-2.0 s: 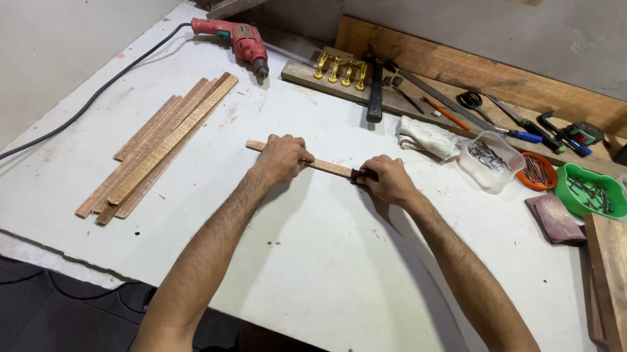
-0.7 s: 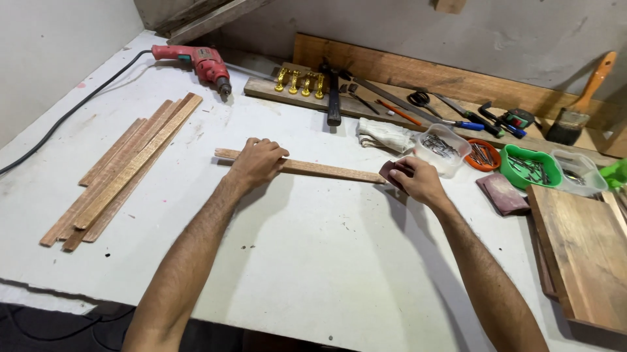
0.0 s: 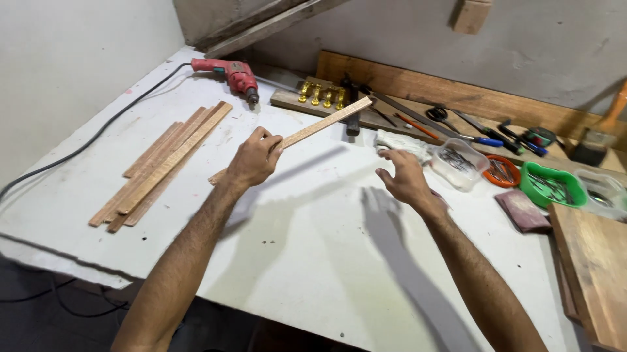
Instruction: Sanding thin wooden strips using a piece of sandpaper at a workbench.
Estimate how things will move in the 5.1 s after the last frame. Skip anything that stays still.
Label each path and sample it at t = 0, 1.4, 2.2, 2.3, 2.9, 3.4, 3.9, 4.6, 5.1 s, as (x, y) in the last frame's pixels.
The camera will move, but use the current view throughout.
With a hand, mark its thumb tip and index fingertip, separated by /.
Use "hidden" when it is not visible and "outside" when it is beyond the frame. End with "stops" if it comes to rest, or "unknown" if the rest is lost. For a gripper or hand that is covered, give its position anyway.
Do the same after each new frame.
thin wooden strip: (292, 140) (169, 153) (173, 157) (173, 156) (185, 154) (185, 154) hidden hidden hidden
left hand: (281, 149)/(280, 140) (168, 166)/(159, 155) (181, 174)/(169, 157) (180, 174)/(168, 157) (246, 156)/(242, 141) (378, 179)/(381, 161) (515, 232)/(520, 219) outside outside
right hand: (376, 173)/(379, 157) (190, 144)/(183, 144) (194, 153)/(180, 136) (193, 152)/(179, 138) (274, 148)/(251, 129) (429, 179)/(417, 156) (576, 235)/(566, 205) outside outside

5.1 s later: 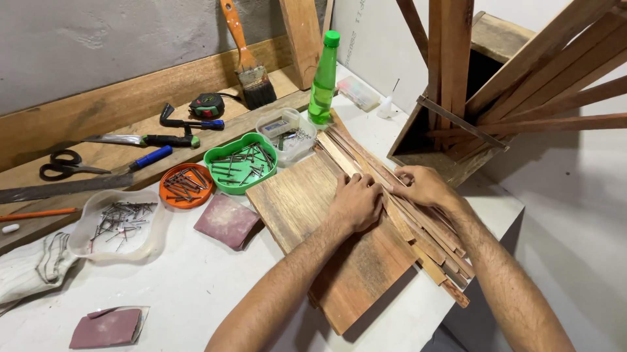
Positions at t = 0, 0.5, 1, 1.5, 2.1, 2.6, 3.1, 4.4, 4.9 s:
left hand: (382, 198)/(376, 191) (382, 197)/(378, 188) (383, 198)/(380, 185) (385, 199)/(383, 186) (390, 207)/(379, 198) (393, 208)/(384, 186) (397, 211)/(384, 183) (390, 207)/(374, 191) (387, 204)/(381, 175)
right hand: (391, 190)/(398, 173) (399, 181)/(403, 177) (395, 180)/(399, 174) (393, 176)/(391, 171) (391, 170)/(389, 149) (375, 174)/(374, 171) (382, 172)/(374, 168) (360, 170)/(370, 162) (367, 150)/(369, 147)

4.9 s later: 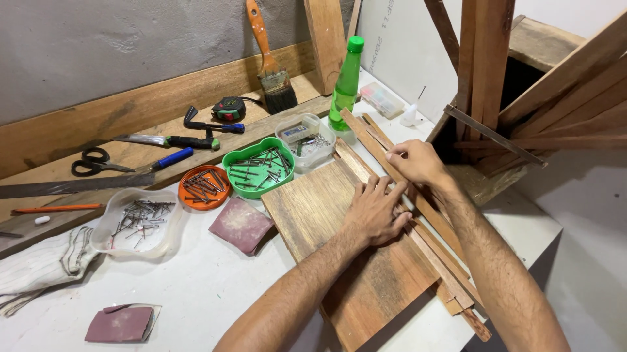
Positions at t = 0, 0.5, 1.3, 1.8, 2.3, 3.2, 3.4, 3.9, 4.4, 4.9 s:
thin wooden strip: (409, 194) (372, 167) (94, 278) outside outside outside outside outside outside outside
folded maroon sandpaper: (121, 324) (121, 324) (121, 324) (102, 323) (82, 322) outside outside outside outside outside
left hand: (408, 217)/(403, 185) (381, 197)/(373, 166) (78, 321)/(77, 278) outside outside outside outside outside outside outside
right hand: (389, 158)/(391, 155) (359, 137)/(360, 133) (114, 254)/(104, 224) outside (74, 334)/(87, 323) outside outside outside outside outside

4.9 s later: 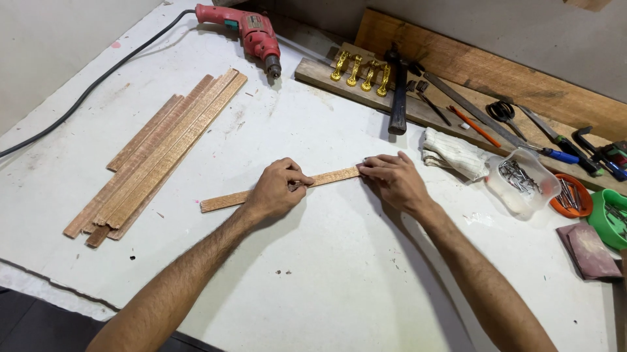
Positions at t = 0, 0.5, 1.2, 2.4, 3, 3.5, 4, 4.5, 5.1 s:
folded maroon sandpaper: (372, 169) (360, 170) (337, 173) (398, 160) (388, 163) (345, 174) (412, 163) (404, 181) (392, 184)
left hand: (305, 187)/(309, 186) (307, 185)/(310, 185) (309, 186)/(310, 185) (308, 185)/(310, 185) (306, 185)/(309, 186) (308, 184)/(309, 185) (314, 181)/(318, 178) (401, 206)/(392, 169) (381, 197)/(381, 175)
right hand: (365, 180)/(361, 172) (351, 182)/(343, 173) (328, 188)/(320, 175) (385, 169)/(381, 161) (377, 173)/(373, 163) (334, 189)/(331, 176) (411, 157)/(407, 153) (420, 173)/(413, 168) (401, 182)/(401, 163)

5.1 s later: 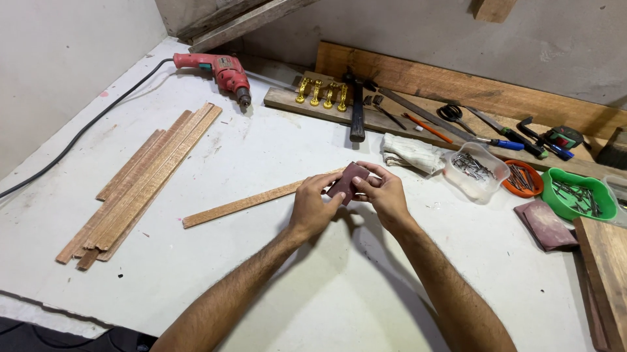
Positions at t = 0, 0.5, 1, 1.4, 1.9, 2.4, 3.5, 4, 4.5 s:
folded maroon sandpaper: (349, 182) (348, 175) (343, 167) (300, 187) (342, 174) (356, 169) (333, 178) (343, 174) (336, 174)
left hand: (342, 196)/(340, 176) (342, 186)/(335, 172) (292, 195)/(290, 192) (290, 193)/(289, 194) (285, 190)/(286, 197) (288, 193)/(285, 194) (285, 188)/(284, 195) (283, 187)/(282, 197) (285, 194)/(284, 195)
right hand: (357, 180)/(356, 164) (351, 178)/(347, 171) (345, 171)/(340, 165) (304, 196)/(295, 186) (348, 181)/(338, 175) (362, 180)/(354, 171) (339, 187)/(330, 180) (345, 184)/(338, 176) (338, 184)/(330, 176)

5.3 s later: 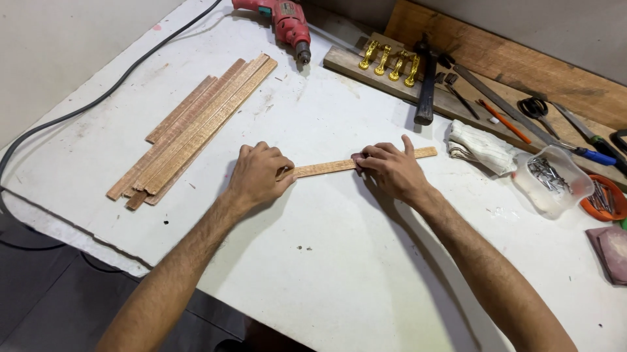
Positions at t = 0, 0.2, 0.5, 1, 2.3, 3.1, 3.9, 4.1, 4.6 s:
thin wooden strip: (338, 166) (338, 166) (337, 167) (334, 167) (340, 165) (345, 168) (345, 131) (344, 123) (350, 122)
folded maroon sandpaper: (362, 161) (354, 163) (304, 171) (354, 163) (353, 160) (441, 153) (448, 138) (440, 143) (399, 159)
left hand: (294, 180)/(289, 173) (295, 181)/(289, 174) (295, 181)/(286, 177) (294, 183)/(286, 178) (290, 178)/(281, 179) (359, 174)/(355, 164) (354, 132)/(349, 121) (354, 119)/(344, 109) (350, 116)/(343, 109)
right hand: (366, 171)/(357, 164) (357, 172)/(349, 164) (311, 179)/(298, 170) (357, 175)/(349, 164) (356, 172)/(345, 160) (437, 154)/(433, 148) (444, 142)/(442, 131) (451, 137)/(448, 130) (399, 153)/(400, 152)

